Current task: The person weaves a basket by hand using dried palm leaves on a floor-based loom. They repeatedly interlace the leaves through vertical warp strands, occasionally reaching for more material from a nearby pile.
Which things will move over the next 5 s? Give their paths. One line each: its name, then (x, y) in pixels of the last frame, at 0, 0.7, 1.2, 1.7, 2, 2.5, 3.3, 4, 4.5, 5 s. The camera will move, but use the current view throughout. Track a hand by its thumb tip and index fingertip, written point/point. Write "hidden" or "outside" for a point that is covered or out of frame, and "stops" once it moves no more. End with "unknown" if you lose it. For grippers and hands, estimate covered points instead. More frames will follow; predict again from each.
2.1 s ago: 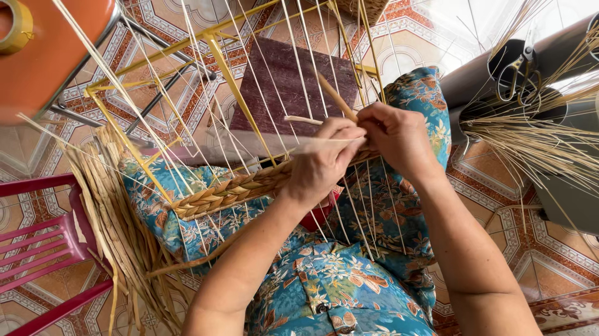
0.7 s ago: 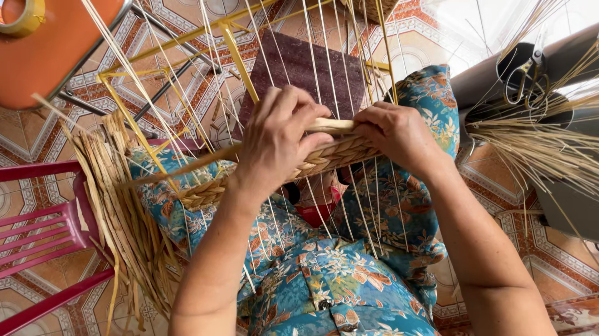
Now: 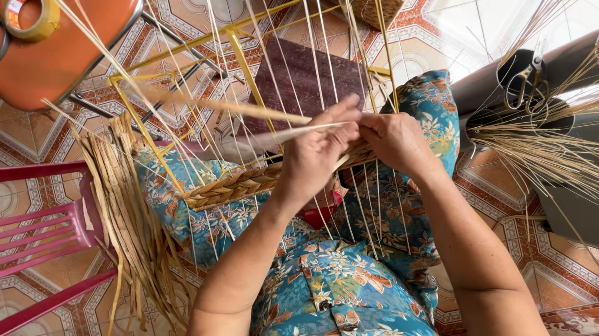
long dried palm leaf strand: (229, 107) (224, 218) (197, 145) (219, 194) (218, 225) (317, 171) (268, 102) (212, 141) (197, 194) (210, 183)
short dried palm leaf strand: (281, 136) (303, 108) (319, 89) (326, 86) (337, 113) (316, 143) hidden hidden hidden hidden
left hand: (345, 129)/(348, 111) (340, 157)/(335, 141) (353, 145)/(346, 136) (334, 129)/(337, 128) (351, 137)/(349, 136) (313, 153)/(313, 143) (326, 137)/(317, 131) (316, 151)/(298, 120) (307, 154)/(289, 157) (316, 145)/(307, 141)
right hand: (361, 128)/(358, 124) (371, 122)/(369, 113) (350, 130)/(352, 123) (351, 129)/(353, 125) (352, 131)/(353, 126) (346, 129)/(350, 124) (335, 135)/(340, 129) (334, 135)/(329, 130) (336, 129)/(340, 125) (326, 150)/(320, 136)

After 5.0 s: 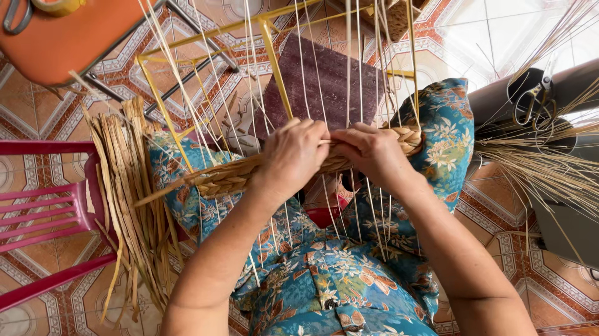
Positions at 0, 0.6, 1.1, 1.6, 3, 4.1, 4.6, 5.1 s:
yellow wire basket frame with woven band: (286, 101) (284, 103) (288, 100) (290, 96) (317, 113) (323, 99) (317, 101) (273, 116)
long dried palm leaf strand: (220, 171) (219, 162) (222, 201) (281, 180) (248, 213) stops
thin bent palm leaf strand: hidden hidden hidden hidden hidden (130, 250) (135, 249) (188, 206)
left hand: (328, 141)/(320, 136) (337, 126)/(330, 127) (311, 151)/(302, 146) (277, 169)/(271, 165) (233, 203)/(204, 183) (126, 198)/(127, 191) (128, 205)/(130, 202) (189, 264)/(197, 258)
right hand: (339, 147)/(335, 133) (340, 130)/(341, 125) (332, 140)/(332, 134) (378, 118)/(376, 109) (432, 114)/(431, 98) (420, 120)/(430, 101) (416, 128)/(427, 99) (269, 211)/(260, 194)

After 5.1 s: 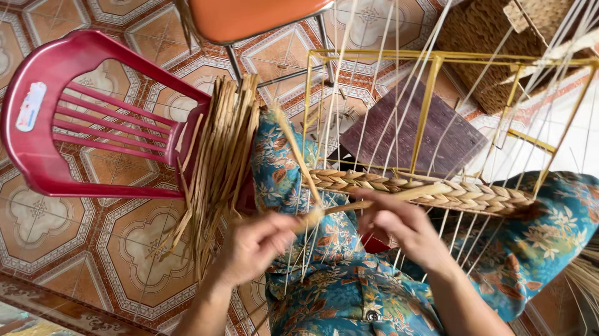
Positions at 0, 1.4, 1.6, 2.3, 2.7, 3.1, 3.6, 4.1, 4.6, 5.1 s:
yellow wire basket frame with woven band: (423, 131) (413, 124) (416, 120) (412, 121) (409, 122) (415, 124) (414, 123) (407, 122) (413, 122) (412, 123)
long dried palm leaf strand: (365, 203) (365, 203) (365, 203) (336, 186) (320, 176) (304, 167) (325, 180) (358, 101) (365, 113) (378, 192)
thin bent palm leaf strand: (304, 177) (297, 153) (319, 176) (324, 167) (319, 172) (319, 168) (317, 170) (288, 171) (308, 173) (380, 174)
left hand: (287, 229)/(293, 227) (357, 164)/(359, 161) (435, 184)/(436, 176) (428, 178)/(421, 174) (408, 197)/(422, 168) (394, 175)/(393, 167) (401, 173)/(404, 173) (416, 149)/(408, 144) (428, 149)/(427, 162) (376, 176)/(366, 167)
right hand: (383, 213)/(365, 193) (446, 171)/(455, 160) (444, 166)/(452, 168) (443, 190)/(448, 188) (439, 154)/(443, 153) (420, 185)/(422, 168) (422, 176)/(421, 172) (417, 171)/(423, 168) (425, 165)/(425, 166) (425, 161)/(428, 160)

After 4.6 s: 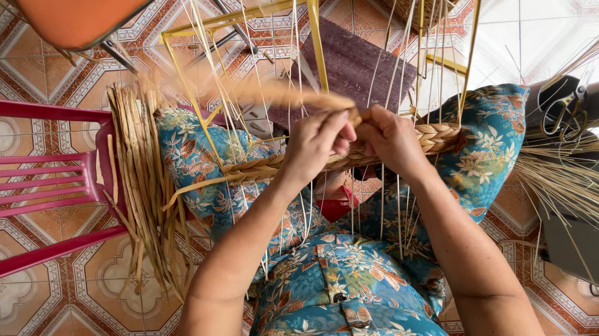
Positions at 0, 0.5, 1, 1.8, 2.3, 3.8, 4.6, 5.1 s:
yellow wire basket frame with woven band: (326, 90) (328, 91) (325, 92) (329, 89) (327, 85) (335, 88) (343, 83) (346, 85)
long dried palm leaf strand: (271, 95) (316, 172) (223, 181) (234, 180) (308, 171) (245, 83) (236, 155) (275, 140)
thin bent palm leaf strand: (239, 175) (316, 152) (213, 189) (228, 111) (333, 93) (211, 189) (215, 206) (189, 152)
left hand: (347, 116)/(354, 128) (314, 155)/(301, 149) (325, 148)/(321, 141) (326, 113)/(336, 102) (304, 135)/(309, 130) (326, 145)/(319, 137) (315, 162)/(302, 148) (288, 172)/(275, 158)
right hand: (360, 128)/(361, 129) (356, 125)/(359, 123) (337, 151)/(336, 138) (339, 127)/(339, 123) (349, 129)/(345, 117) (335, 136)/(338, 130) (341, 127)/(343, 121) (323, 140)/(323, 133)

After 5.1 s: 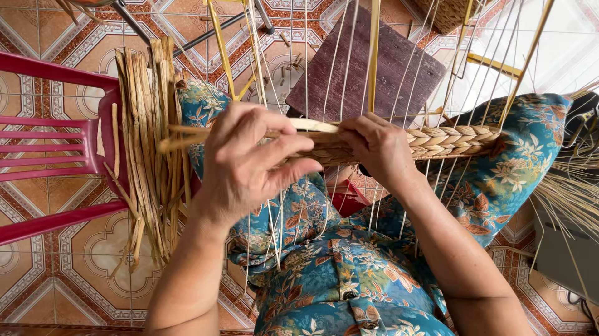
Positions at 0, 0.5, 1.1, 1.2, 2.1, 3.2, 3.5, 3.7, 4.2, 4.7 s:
long dried palm leaf strand: (290, 129) (240, 149) (223, 197) (231, 194) (275, 75) (272, 187) (265, 171) (241, 167) (215, 156) (270, 171)
thin bent palm leaf strand: (201, 133) (252, 103) (237, 132) (257, 146) (259, 141) (216, 179) (255, 195) (223, 222) (188, 99) (226, 84)
left hand: (312, 162)/(300, 147) (308, 89)/(326, 102) (305, 153)/(300, 141) (317, 162)/(311, 139) (321, 137)/(314, 137) (239, 222)/(230, 218) (241, 203)/(224, 179) (302, 177)/(294, 153) (296, 148)/(286, 143) (254, 122)/(272, 110)
right hand: (342, 134)/(343, 126) (347, 131)/(348, 128) (344, 129)/(349, 125) (345, 127)/(350, 122) (330, 134)/(333, 128) (323, 128)/(326, 127) (323, 129)/(324, 122) (333, 122)/(332, 116) (313, 136)/(315, 131) (312, 137)/(311, 135)

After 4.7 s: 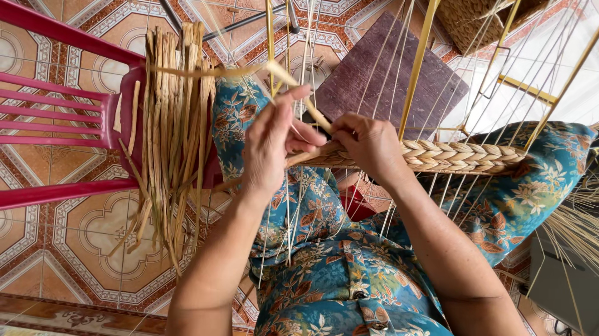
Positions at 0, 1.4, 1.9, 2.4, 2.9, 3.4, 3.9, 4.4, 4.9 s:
yellow wire basket frame with woven band: (412, 82) (409, 91) (408, 93) (403, 91) (396, 101) (408, 99) (423, 100) (396, 94) (407, 97)
long dried palm leaf strand: (290, 161) (300, 147) (293, 155) (286, 163) (282, 183) (282, 191) stops
thin bent palm leaf strand: (257, 69) (214, 175) (235, 179) (288, 154) (254, 172) (261, 175) (261, 175) (261, 175) hidden
crooked dried palm leaf strand: hidden hidden hidden hidden hidden (160, 174) (168, 165) (216, 158) (225, 192)
left hand: (289, 110)/(307, 100) (291, 151)/(292, 138) (307, 155)/(310, 152) (284, 163)/(278, 159) (253, 197)/(247, 193) (178, 133)/(178, 131) (181, 124)/(181, 123) (174, 162)/(172, 156) (321, 179)/(317, 167)
right hand: (338, 132)/(336, 130) (326, 151)/(322, 137) (326, 147)/(322, 142) (352, 136)/(348, 128) (327, 137)/(331, 134) (395, 152)/(387, 145) (398, 154)/(390, 148) (381, 174)/(382, 136) (345, 170)/(341, 162)

